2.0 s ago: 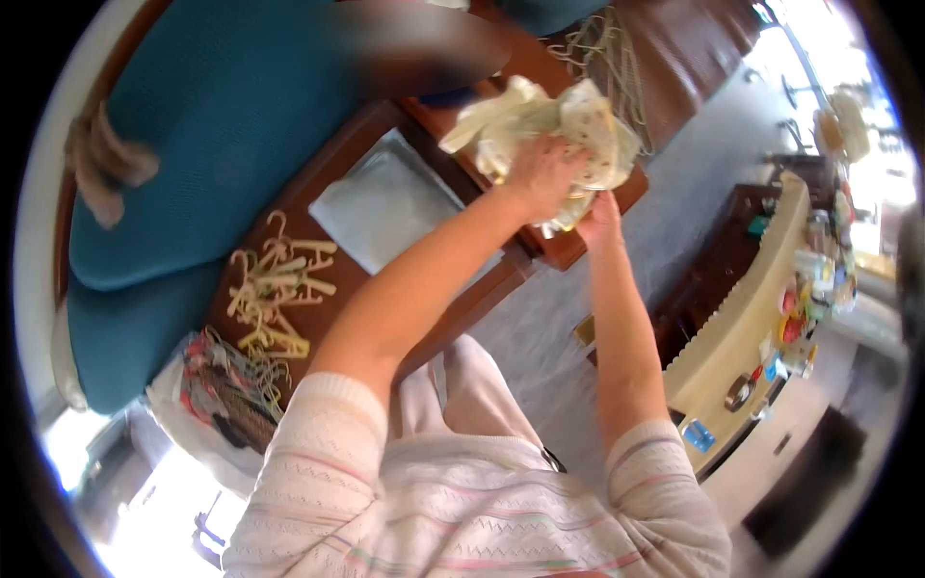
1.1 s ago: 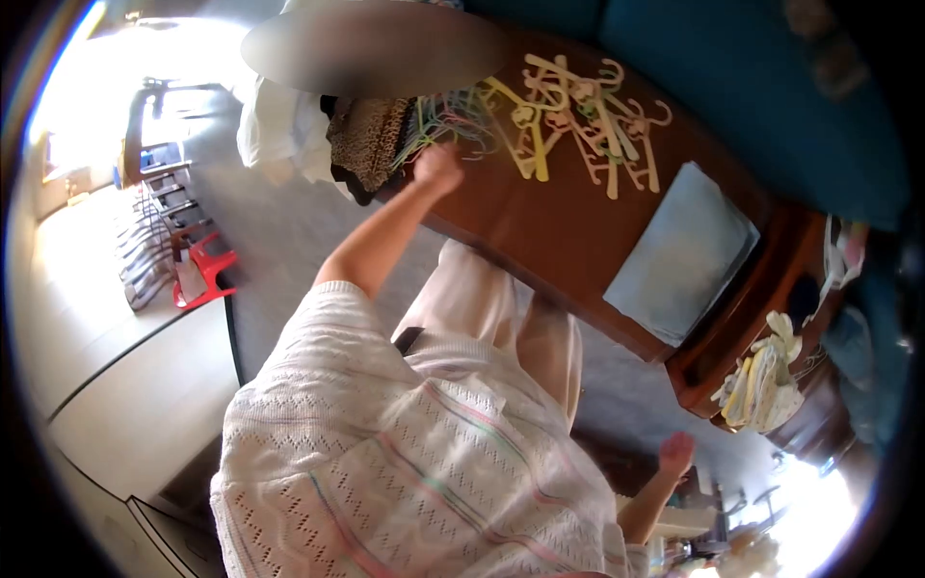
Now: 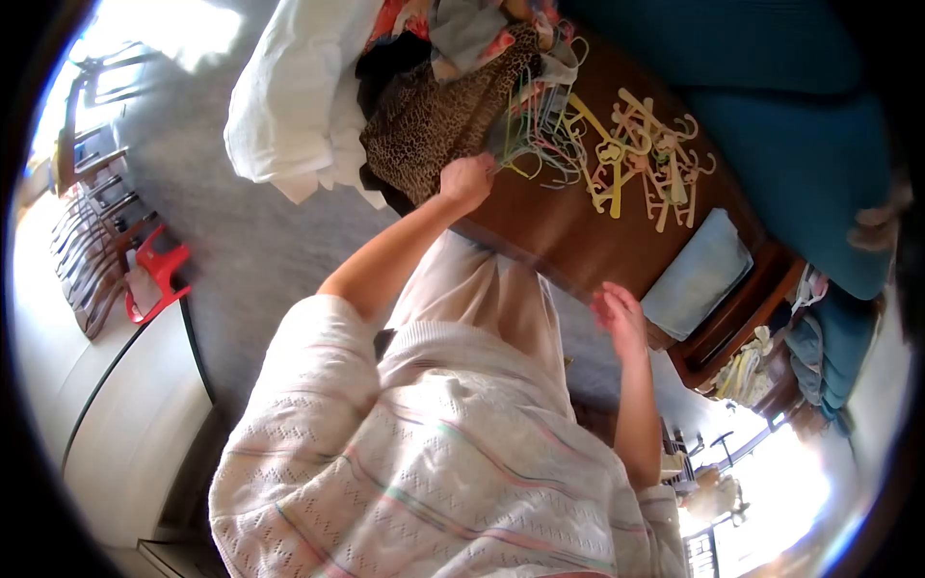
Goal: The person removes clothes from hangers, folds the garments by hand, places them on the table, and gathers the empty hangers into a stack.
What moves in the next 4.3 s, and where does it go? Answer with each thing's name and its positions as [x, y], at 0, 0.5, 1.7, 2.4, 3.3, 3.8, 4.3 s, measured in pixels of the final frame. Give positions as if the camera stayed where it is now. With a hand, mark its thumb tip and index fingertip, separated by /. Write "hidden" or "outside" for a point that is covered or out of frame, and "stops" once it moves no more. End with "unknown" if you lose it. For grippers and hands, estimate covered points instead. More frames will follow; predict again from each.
leopard-print garment: [441, 123] [593, 209] hidden hidden hidden hidden hidden
pale blue wire hanger: [520, 123] [682, 206] [854, 90] [852, 102] stops
black garment with small motifs: [387, 65] [387, 65] [387, 65] [442, 130] [684, 345] [629, 439] [651, 412]
lime green wire hanger: [516, 162] [516, 162] [516, 162] [508, 149] [738, 484] [654, 535] [651, 545]
left hand: [487, 173]/[490, 168] [589, 260]/[603, 246] [485, 206]/[486, 198] [473, 177]/[474, 170] [672, 293]/[705, 275] [664, 405]/[666, 402] [670, 421]/[665, 420]
right hand: [608, 294]/[605, 284] [683, 218]/[666, 204] unknown

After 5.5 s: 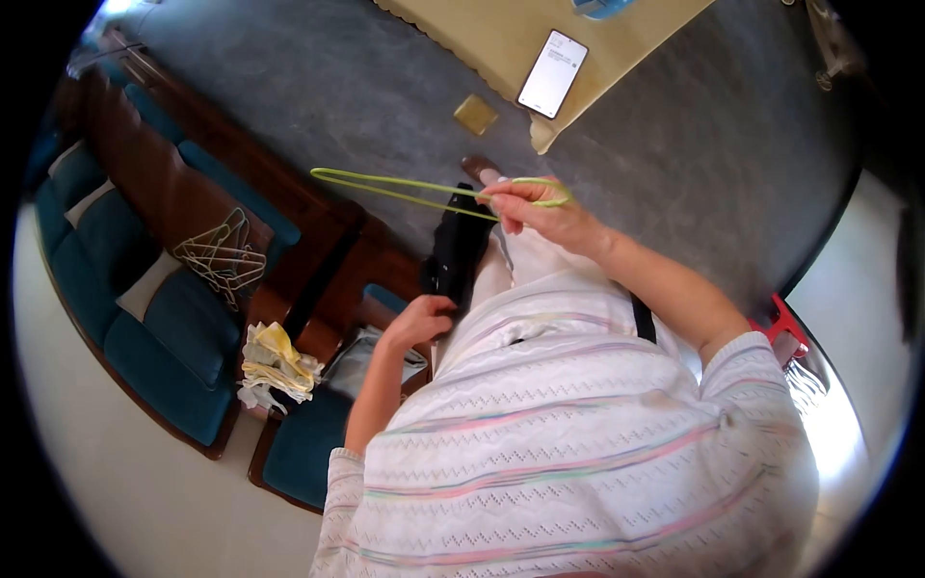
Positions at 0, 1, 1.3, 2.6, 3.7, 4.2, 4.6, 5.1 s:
black garment with small motifs: [458, 249] [376, 295] [353, 322] [432, 443] [459, 476] [454, 488] [458, 492] [464, 530]
lime green wire hanger: [455, 194] [295, 208] [190, 258] hidden hidden hidden hidden hidden
left hand: [448, 324]/[457, 314] [387, 348]/[397, 325] [380, 362]/[383, 341] [487, 474]/[480, 468] [473, 471]/[468, 463] [461, 479]/[450, 480] [482, 483]/[476, 482] [493, 532]/[481, 523]
right hand: [497, 201]/[482, 203] [317, 199]/[319, 196] [192, 255]/[189, 242] [346, 373]/[347, 370] [453, 473]/[452, 468] [451, 483]/[449, 484] [433, 489]/[433, 486] [431, 528]/[438, 515]

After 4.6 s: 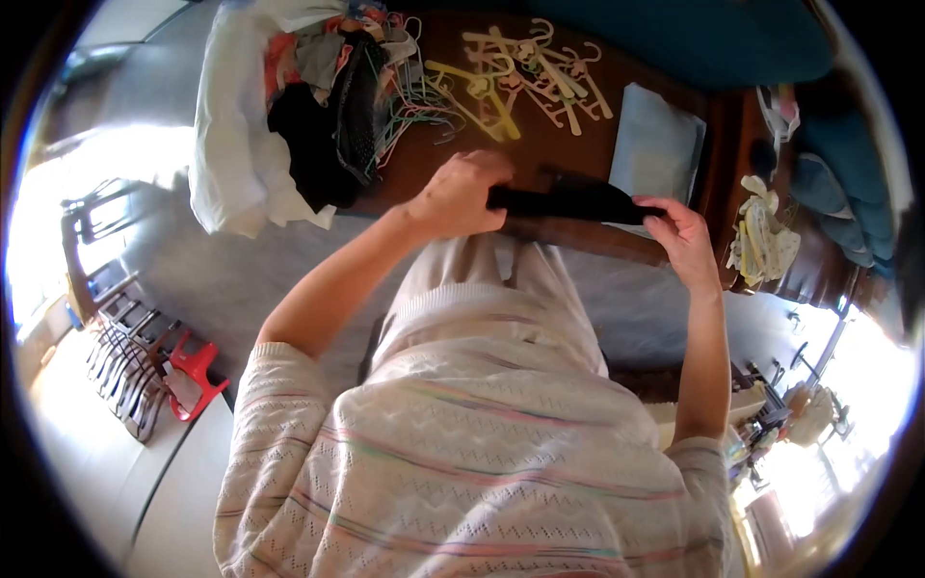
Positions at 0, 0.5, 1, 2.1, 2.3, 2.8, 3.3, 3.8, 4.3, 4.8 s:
black garment with small motifs: [574, 202] [596, 267] [556, 216] [543, 180] stops
bunch of pastel plastic hangers: [523, 78] [523, 78] [523, 78] [521, 77] [518, 78] [519, 73] [505, 84] [517, 74] [558, 77] [561, 76]
left hand: [497, 210]/[504, 188] [456, 269]/[513, 241] [519, 214]/[524, 189] [508, 102]/[494, 106] [505, 103]/[494, 111] [482, 108]/[480, 113] [472, 109]/[480, 103] [432, 78]/[437, 71] [508, 112]/[501, 112] [538, 85]/[537, 94]
right hand: [647, 222]/[641, 209] [719, 277]/[675, 242] [621, 232]/[613, 226] [587, 108]/[589, 101] [556, 80]/[565, 70] [540, 88]/[540, 88] [491, 107]/[492, 108] [517, 90]/[521, 92] [584, 86]/[588, 86] [595, 85]/[593, 84]

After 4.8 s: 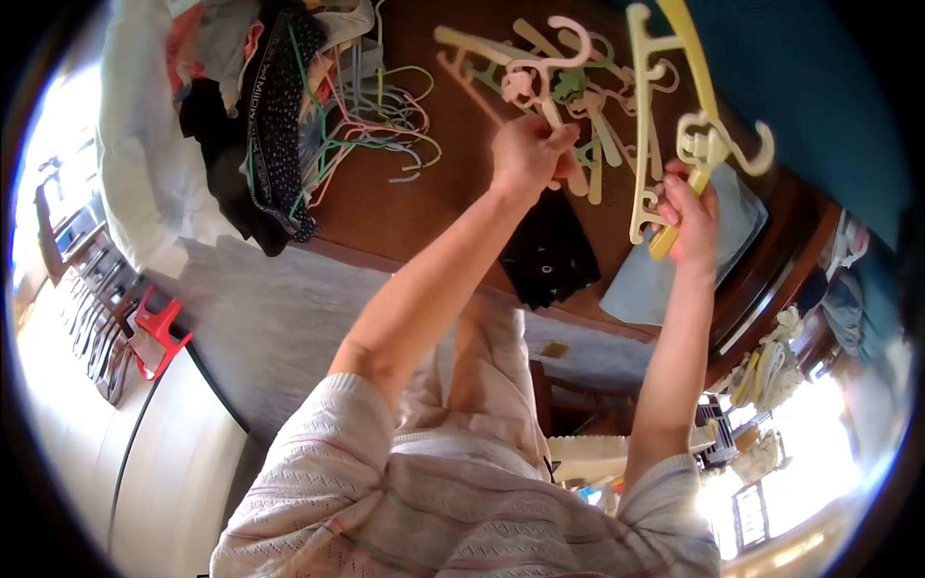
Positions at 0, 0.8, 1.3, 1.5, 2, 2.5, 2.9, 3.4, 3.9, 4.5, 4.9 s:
bunch of pastel plastic hangers: [614, 116] [566, 99] [588, 105] [593, 116] [592, 130] [603, 132] [606, 121] [595, 93] [594, 89] [590, 91] [598, 84]
left hand: [573, 133]/[566, 144] [551, 158]/[549, 142] [557, 159]/[560, 148] [565, 165]/[572, 151] [571, 47]/[574, 35] [588, 138]/[584, 87] [574, 147]/[578, 85] [562, 106]/[583, 56] [555, 87]/[575, 61] [558, 83]/[575, 65] [568, 95]/[585, 45]
right hand: [671, 176]/[669, 169] [582, 128]/[609, 116] [607, 147]/[626, 136] [607, 159]/[626, 144] [617, 164]/[632, 145] [626, 166]/[637, 157] [635, 141]/[645, 126] [624, 108]/[641, 65] [707, 113]/[717, 101] [670, 92]/[684, 93] [618, 104]/[633, 64]

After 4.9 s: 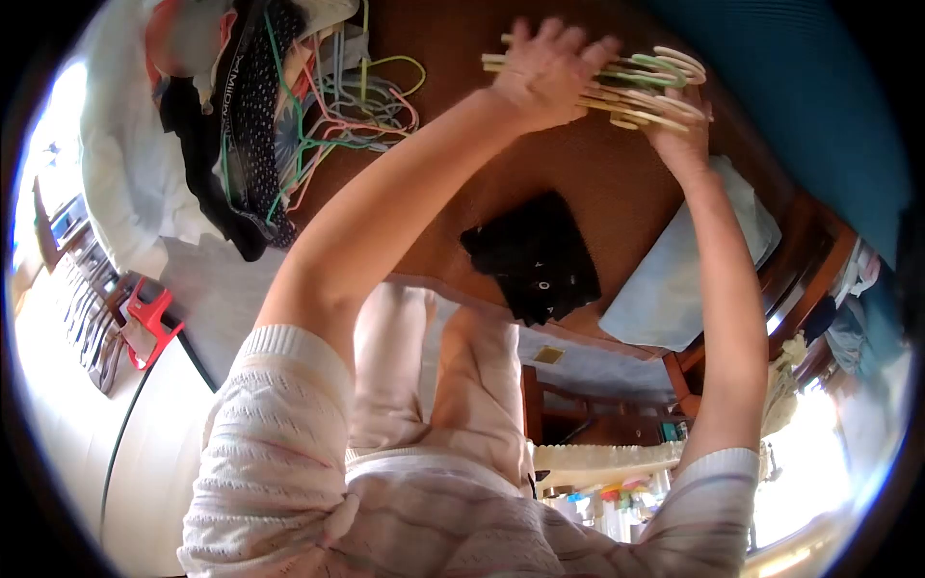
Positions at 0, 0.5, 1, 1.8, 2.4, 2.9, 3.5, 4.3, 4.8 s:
bunch of pastel plastic hangers: [614, 84] [612, 74] outside outside outside outside stops
teal green wire hanger: [299, 130] [299, 130] [299, 130] [299, 130] [299, 130] [299, 130] [306, 135] [301, 148] [335, 169]
dark underwear with lettered waistband: [257, 118] [257, 118] [257, 118] [195, 143] [210, 138] [213, 136] [216, 137] [129, 204] [131, 245]
left hand: [579, 95]/[602, 38] [566, 51]/[505, 16] [439, 85]/[413, 37] [265, 182]/[266, 169] [282, 188]/[281, 171] [284, 189]/[283, 174] [284, 181]/[282, 168] [258, 267]/[247, 228] [201, 292]/[197, 277]
right hand: [634, 108]/[654, 65] [648, 101]/[648, 79] [617, 4]/outside [602, 21]/[632, 4] [590, 26]/outside [588, 32]/[614, 6] [486, 154]/[489, 138] [297, 124]/[296, 134] [347, 52]/[316, 64]

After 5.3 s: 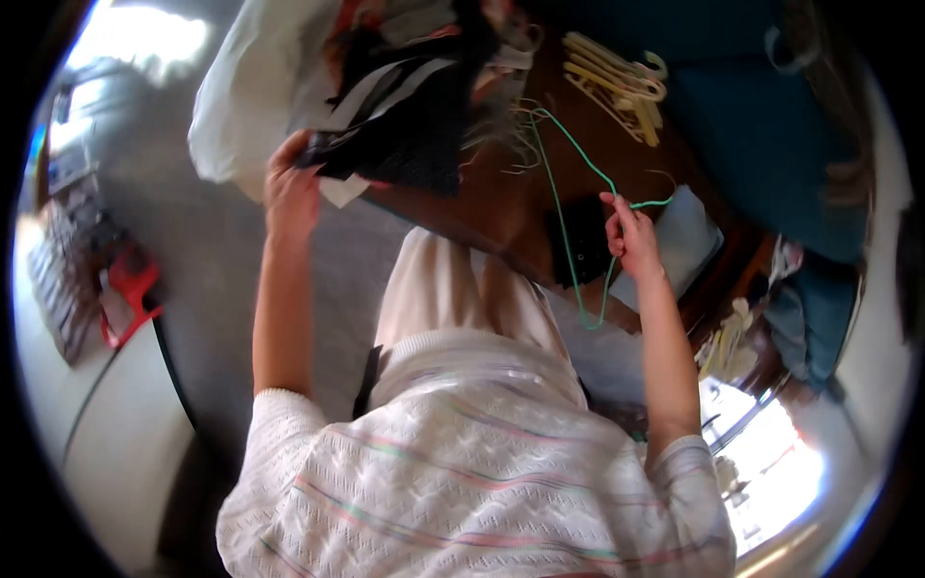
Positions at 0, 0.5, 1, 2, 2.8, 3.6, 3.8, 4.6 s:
teal green wire hanger: [593, 205] [703, 350] [768, 417] hidden hidden hidden hidden hidden
dark underwear with lettered waistband: [393, 123] [587, 332] [733, 443] [651, 308] [634, 317] [655, 334] [692, 304] [582, 357]
left hand: [312, 159]/[308, 131] [571, 325]/[556, 307] [721, 492]/[717, 455] [552, 309]/[555, 295] [591, 309]/[594, 286] [627, 289]/[651, 281] [642, 256]/[657, 247] [556, 358]/[567, 316]
right hand: [615, 196]/[597, 198] [702, 360]/[695, 358] [790, 408]/[796, 404] [685, 325]/[682, 323] [660, 346]/[655, 343] [698, 353]/[703, 344] [713, 334]/[719, 324] [613, 388]/[603, 365]

